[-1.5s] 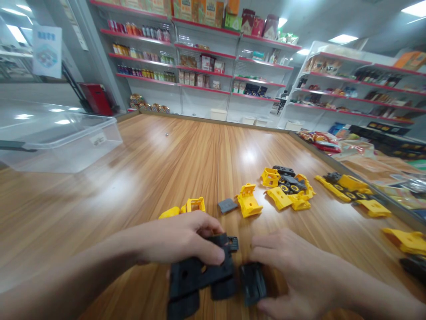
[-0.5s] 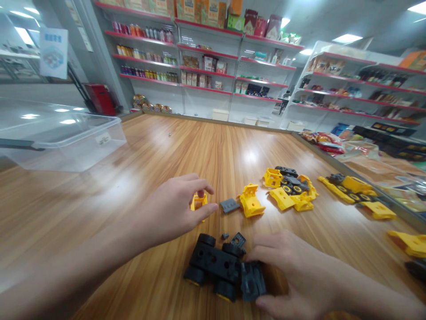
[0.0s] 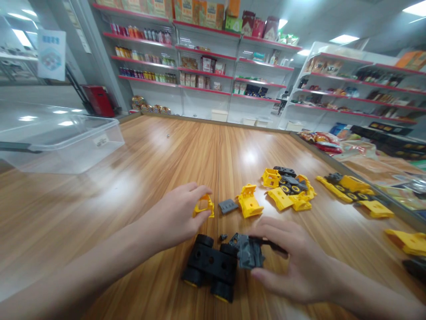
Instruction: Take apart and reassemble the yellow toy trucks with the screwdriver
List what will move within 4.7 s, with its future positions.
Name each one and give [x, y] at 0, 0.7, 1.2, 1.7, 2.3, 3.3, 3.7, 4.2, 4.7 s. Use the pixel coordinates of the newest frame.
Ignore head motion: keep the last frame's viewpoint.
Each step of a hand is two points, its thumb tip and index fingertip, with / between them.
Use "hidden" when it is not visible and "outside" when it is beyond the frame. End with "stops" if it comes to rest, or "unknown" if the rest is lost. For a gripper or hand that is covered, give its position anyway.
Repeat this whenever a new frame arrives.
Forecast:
yellow truck cab: [204, 206] [228, 217] [239, 231] [241, 233] [245, 233] [242, 229] [251, 226] [225, 203] [228, 208]
dark gray cab interior insert: [250, 252] [258, 225] [258, 227] [254, 234] [259, 241] [249, 233] [246, 230] [225, 203] [230, 211]
black screwdriver: [274, 246] [281, 236] [280, 235] [284, 235] [285, 241] [285, 239] [280, 219] [270, 233] [264, 240]
left hand: [211, 210]/[213, 198] [228, 201]/[228, 210] [233, 205]/[239, 220] [243, 233]/[233, 219] [248, 245]/[238, 223] [248, 246]/[243, 215] [244, 232]/[255, 222] [222, 196]/[223, 207] [230, 208]/[230, 204]
right hand: [258, 272]/[250, 246] [256, 241]/[257, 216] [259, 234]/[257, 222] [263, 233]/[266, 247] [266, 237]/[266, 249] [261, 250]/[253, 228] [265, 219]/[267, 235] [258, 239]/[265, 247] [257, 241]/[251, 246]

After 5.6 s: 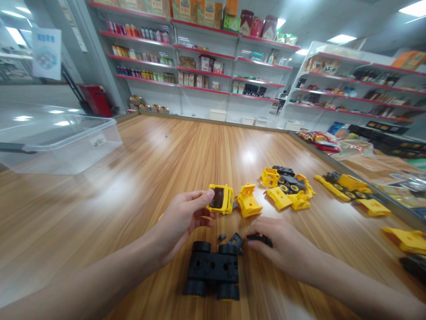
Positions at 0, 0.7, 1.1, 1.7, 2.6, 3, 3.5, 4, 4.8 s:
yellow truck cab: [220, 199] [199, 180] [214, 193] [226, 210] [239, 246] [237, 246] [234, 242] [233, 237] [219, 210]
dark gray cab interior insert: [217, 198] [198, 180] [211, 193] [224, 208] [238, 238] [236, 238] [235, 235] [233, 230] [216, 205]
small gray grille plate: [236, 241] [236, 241] [238, 239] [244, 236] [255, 257] [251, 258] [247, 249] [245, 243] [226, 210]
black screwdriver: [261, 238] [265, 239] [252, 249] [276, 247] [289, 259] [295, 257] [288, 253] [287, 249] [271, 250]
left hand: [215, 191]/[225, 199] [197, 179]/[204, 180] [209, 187]/[217, 192] [223, 198]/[231, 213] [231, 216]/[246, 246] [232, 215]/[243, 249] [229, 214]/[240, 246] [227, 209]/[237, 238] [213, 194]/[221, 206]
right hand: [252, 242]/[248, 243] [259, 240]/[245, 239] [252, 246]/[242, 249] [263, 239]/[252, 240] [268, 247]/[254, 241] [264, 256]/[253, 245] [265, 254]/[251, 241] [263, 245]/[253, 226] [268, 262]/[269, 259]

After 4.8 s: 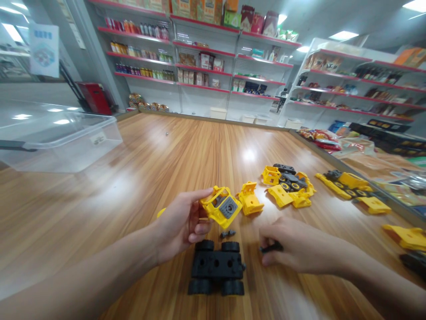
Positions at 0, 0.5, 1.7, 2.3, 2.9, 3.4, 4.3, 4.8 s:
yellow truck cab: [221, 208] [224, 212] [241, 227] [240, 223] [240, 217] [239, 219] [242, 219] [243, 219]
dark gray cab interior insert: [218, 203] [222, 206] [240, 222] [236, 217] [239, 217] [239, 219] [245, 222] [245, 223]
small gray grille plate: [228, 208] [233, 213] [256, 229] [253, 224] [254, 222] hidden hidden hidden
black screwdriver: [273, 247] [262, 234] [289, 233] [283, 233] [280, 230] [276, 232] [278, 233] [278, 235]
gray plastic screw: hidden hidden [263, 231] [259, 225] [258, 221] hidden hidden hidden
left hand: [214, 192]/[222, 204] [217, 195]/[228, 205] [230, 210]/[246, 221] [228, 207]/[243, 217] [240, 211]/[240, 217] [241, 215]/[240, 219] [245, 222]/[248, 212] [244, 222]/[248, 212]
right hand: [269, 259]/[271, 256] [253, 240]/[254, 234] [260, 239]/[264, 219] [272, 237]/[264, 227] [267, 230]/[263, 232] [263, 231]/[257, 231] [261, 232]/[258, 234] [261, 231]/[262, 243]

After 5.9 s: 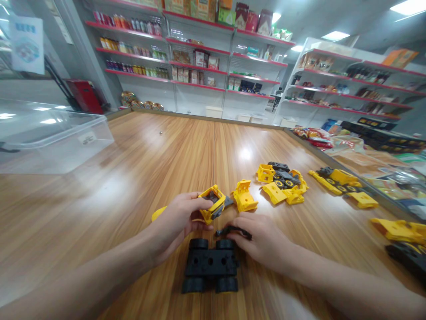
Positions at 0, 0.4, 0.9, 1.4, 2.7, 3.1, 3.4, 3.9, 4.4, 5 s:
yellow truck cab: [212, 204] [207, 198] [206, 203] [210, 194] [214, 200] [219, 203] [227, 214] [227, 219] [232, 220] [230, 222]
dark gray cab interior insert: [211, 198] [207, 192] [207, 191] [208, 190] [214, 200] [222, 203] hidden hidden hidden hidden
small gray grille plate: [218, 211] [211, 207] [210, 211] [220, 197] hidden hidden hidden hidden hidden hidden
gray ribbed roof plate: [228, 202] [224, 201] [226, 215] [233, 221] [246, 238] [246, 224] [240, 219] [238, 221] [243, 214] [240, 222]
black screwdriver: [238, 231] [242, 225] [236, 221] [241, 222] hidden [269, 221] [267, 226] [262, 231] [272, 218] [268, 228]
left hand: [215, 202]/[221, 203] [207, 191]/[215, 192] [209, 192]/[213, 198] [214, 195]/[213, 181] [213, 198]/[216, 190] [221, 203]/[220, 192] [238, 225]/[241, 199] [233, 218]/[237, 200] [239, 233]/[236, 205] [232, 235]/[247, 207]
right hand: [232, 236]/[229, 234] [237, 225]/[228, 204] [231, 222]/[230, 220] [233, 227]/[229, 215] [265, 242]/[234, 235] [252, 240]/[242, 214] [245, 234]/[241, 206] [246, 234]/[241, 215] [247, 227]/[248, 204] [245, 238]/[244, 215]

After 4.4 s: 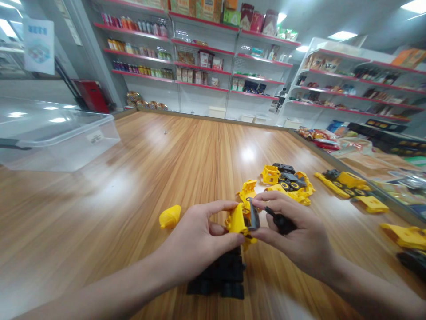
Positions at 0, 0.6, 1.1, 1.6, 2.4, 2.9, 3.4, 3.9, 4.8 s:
yellow truck cab: [238, 221] [237, 224] [222, 205] [213, 200] [232, 221] [230, 220] [227, 213] [232, 219] [232, 219]
gray ribbed roof plate: [253, 216] [251, 224] [232, 206] [222, 202] [232, 231] [230, 230] [232, 227] [231, 231] [231, 234]
black screwdriver: [280, 220] [277, 231] [271, 222] [248, 239] [270, 232] [267, 229] [268, 230] [265, 234] [263, 235]
left hand: [246, 236]/[242, 206] [239, 237]/[255, 209] [236, 213]/[234, 194] [225, 205]/[223, 193] [231, 232]/[250, 218] [236, 230]/[246, 222] [230, 228]/[245, 223] [232, 230]/[247, 219] [232, 230]/[248, 211]
right hand: [254, 229]/[256, 206] [253, 240]/[251, 218] [250, 223]/[245, 205] [241, 243]/[239, 245] [246, 234]/[246, 227] [250, 233]/[250, 228] [256, 231]/[251, 229] [255, 236]/[248, 236] [254, 240]/[247, 235]

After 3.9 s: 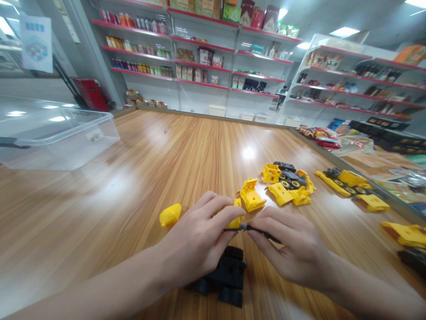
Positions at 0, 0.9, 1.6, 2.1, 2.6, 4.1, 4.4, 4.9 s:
black wheeled truck chassis: [220, 275] [220, 275] [220, 275] [220, 275] [220, 275] [230, 285] [234, 246] [225, 208]
yellow truck cab: [233, 218] [233, 218] [235, 220] [236, 218] [236, 213] [261, 214] [279, 200] [265, 209]
gray ribbed roof plate: [232, 229] [232, 233] hidden hidden hidden [262, 201] [291, 182] [270, 202]
black screwdriver: [266, 233] [264, 234] [263, 235] [267, 237] [271, 233] hidden [297, 226] [295, 223]
left hand: [233, 228]/[248, 218] [233, 229]/[249, 210] [237, 232]/[251, 212] [235, 230]/[251, 212] [232, 229]/[252, 211] [227, 316]/[255, 267] [241, 237]/[245, 206] [228, 198]/[235, 208]
right hand: [256, 235]/[249, 235] [255, 238]/[248, 234] [255, 240]/[248, 236] [250, 234]/[250, 244] [250, 231]/[261, 251] [264, 211]/[256, 199] [288, 194]/[275, 199] [268, 222]/[273, 190]

